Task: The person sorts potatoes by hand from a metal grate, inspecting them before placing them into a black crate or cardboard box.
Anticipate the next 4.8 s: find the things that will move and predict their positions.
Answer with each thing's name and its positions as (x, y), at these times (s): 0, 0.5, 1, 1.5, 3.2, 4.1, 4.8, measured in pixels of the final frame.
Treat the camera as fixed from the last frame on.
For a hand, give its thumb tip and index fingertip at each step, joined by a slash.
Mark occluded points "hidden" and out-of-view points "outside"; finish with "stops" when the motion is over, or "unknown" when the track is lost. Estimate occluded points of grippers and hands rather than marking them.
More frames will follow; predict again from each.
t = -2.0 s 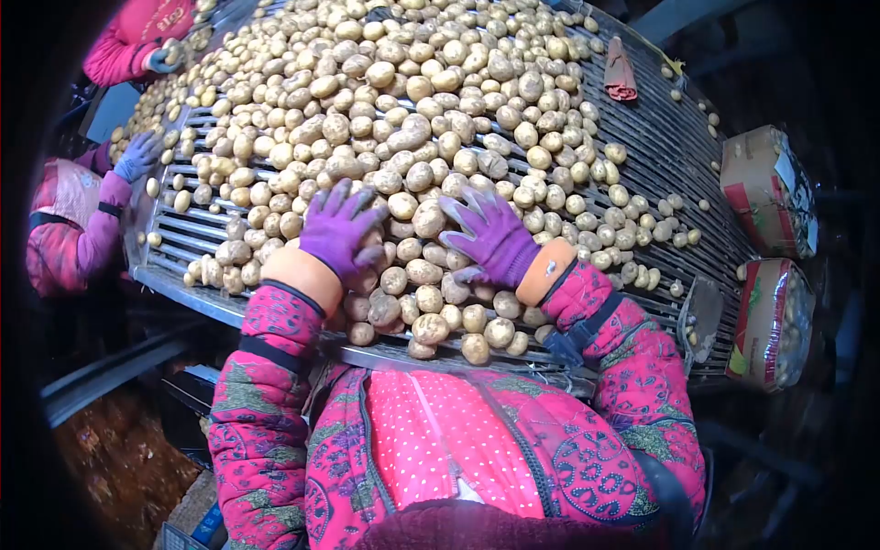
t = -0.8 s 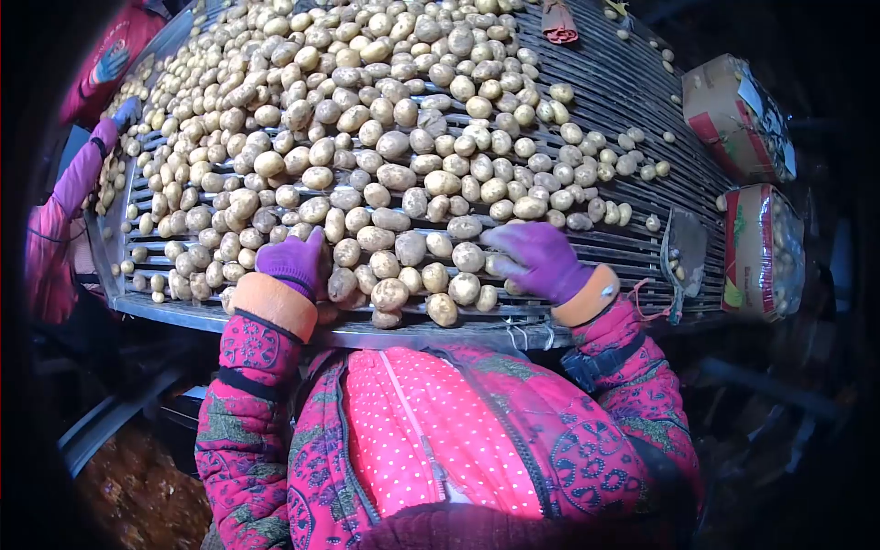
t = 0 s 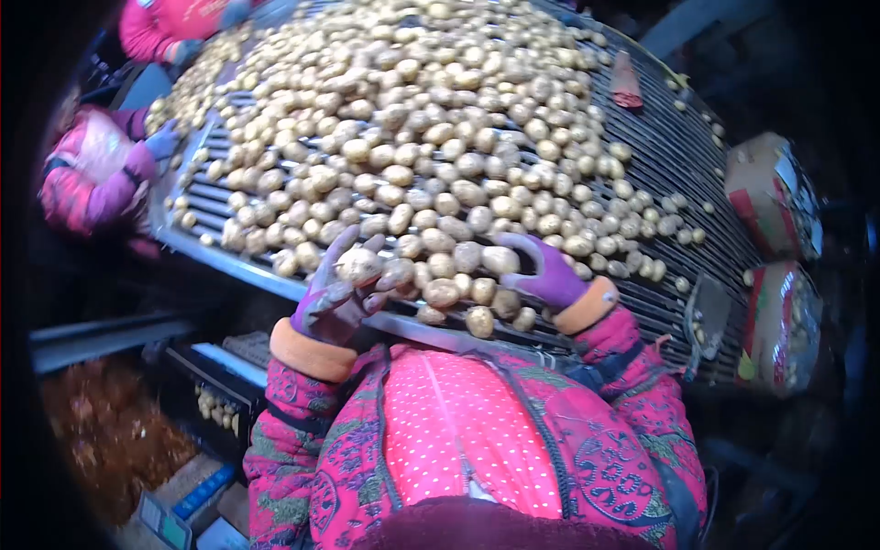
handful of round potatoes: (369, 269) (465, 281) (443, 275) (403, 288) hidden hidden hidden
left hand: (345, 285)/(357, 228) (448, 256)/(477, 264) (429, 249)/(459, 250) (402, 276)/(412, 247) (206, 389)/(201, 382) (364, 246)/(382, 224) (399, 267)/(407, 232)
right hand: (502, 285)/(495, 239) (477, 285)/(482, 233) (462, 273)/(457, 232) (417, 271)/(409, 235) (563, 244)/(570, 220) (607, 252)/(609, 234) (591, 248)/(603, 238)

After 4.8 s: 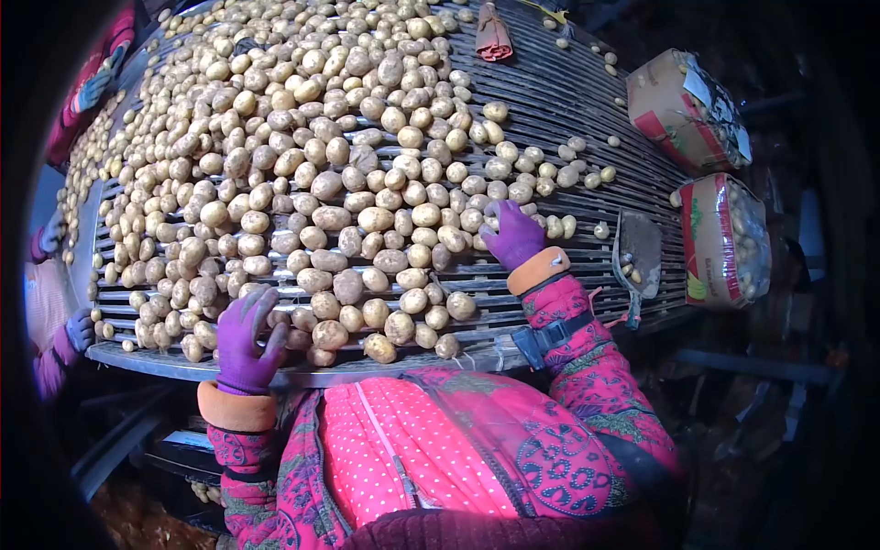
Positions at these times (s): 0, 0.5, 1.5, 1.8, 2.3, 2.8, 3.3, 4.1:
pile of potatoes: (309, 179) (309, 179) (309, 179) (309, 179) (294, 192) (285, 189) stops
handful of oblong and round potatoes: hidden (248, 349) (294, 344) (224, 375) (219, 373) (221, 364) (240, 371) (224, 369)
left hand: (279, 330)/(272, 294) (252, 338)/(241, 304) (284, 337)/(303, 301) (209, 360)/(221, 337) (196, 350)/(205, 338) (193, 332)/(214, 328) (223, 378)/(247, 316) (199, 355)/(233, 334)
right hand: (482, 229)/(494, 214) (384, 231)/(369, 219) (383, 292)/(359, 242) (404, 351)/(362, 327) (365, 190)/(344, 157) (443, 319)/(436, 286) (314, 307)/(290, 277) (292, 348)/(264, 303)

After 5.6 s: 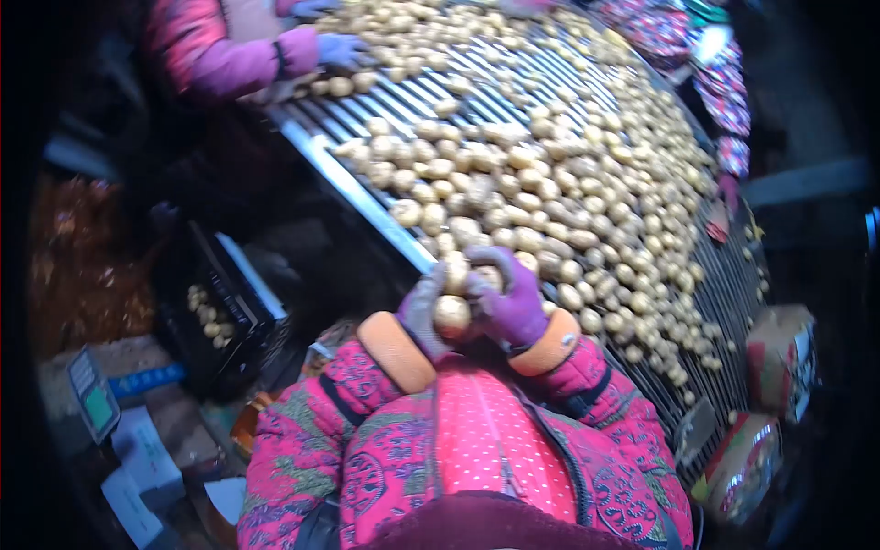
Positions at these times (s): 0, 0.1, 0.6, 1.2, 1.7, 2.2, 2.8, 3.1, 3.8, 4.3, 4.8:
pile of potatoes: (564, 199) (564, 199) (564, 199) (564, 199) (592, 203) (557, 196) (557, 196) (557, 196) (583, 231) (595, 206) (558, 186)
handful of oblong and round potatoes: (461, 293) (447, 290) (293, 301) hidden hidden hidden hidden hidden hidden hidden hidden
left hand: (434, 259)/(475, 266) (421, 259)/(463, 262) (252, 294)/(289, 268) (378, 244)/(369, 203) (487, 228)/(515, 192) (415, 158)/(428, 119) (439, 292)/(438, 257) (315, 377)/(299, 353) (543, 350)/(578, 335) (479, 218)/(490, 206) (503, 293)/(519, 258)
right hand: (473, 271)/(473, 256) (467, 260)/(463, 254) (420, 261)/(406, 240) (598, 310)/(632, 292) (618, 288)/(625, 267) (620, 235)/(627, 211) (589, 255)/(599, 221) (642, 305)/(663, 288) (627, 319)/(655, 317) (693, 331)/(709, 327) (670, 292)/(687, 284)

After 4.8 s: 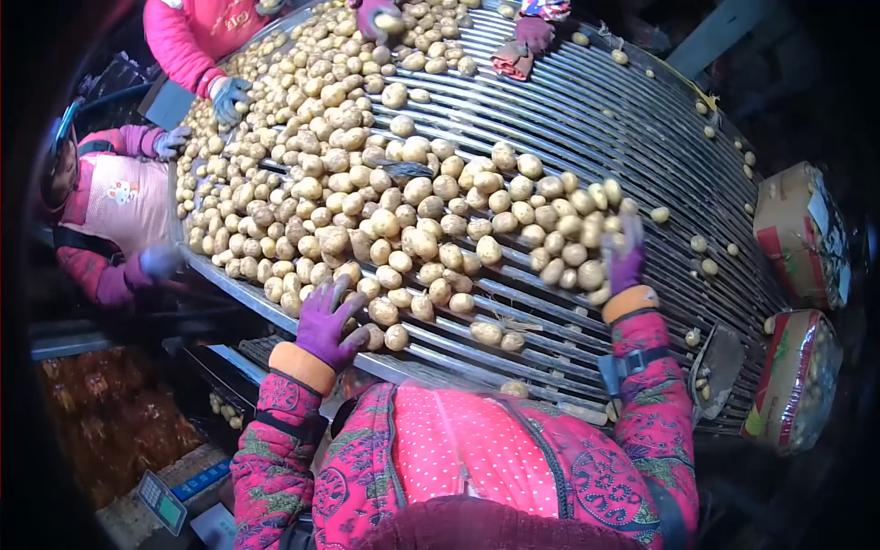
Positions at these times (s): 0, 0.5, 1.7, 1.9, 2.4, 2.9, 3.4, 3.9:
pile of potatoes: (371, 206) (357, 211) (304, 159) (296, 170) (289, 177) (311, 147) (295, 149) (282, 174)
left hand: (364, 334)/(362, 296) (336, 331)/(337, 298) (267, 214)/(270, 185) (244, 216)/(240, 185) (356, 338)/(360, 304) (295, 300)/(283, 259) (301, 287)/(289, 255) (298, 283)/(286, 256)
right hand: (600, 233)/(621, 213) (512, 263)/(534, 207) (318, 203)/(310, 181) (311, 181)/(299, 155) (398, 345)/(370, 318) (471, 253)/(492, 204) (383, 182)/(388, 117) (353, 187)/(338, 146)

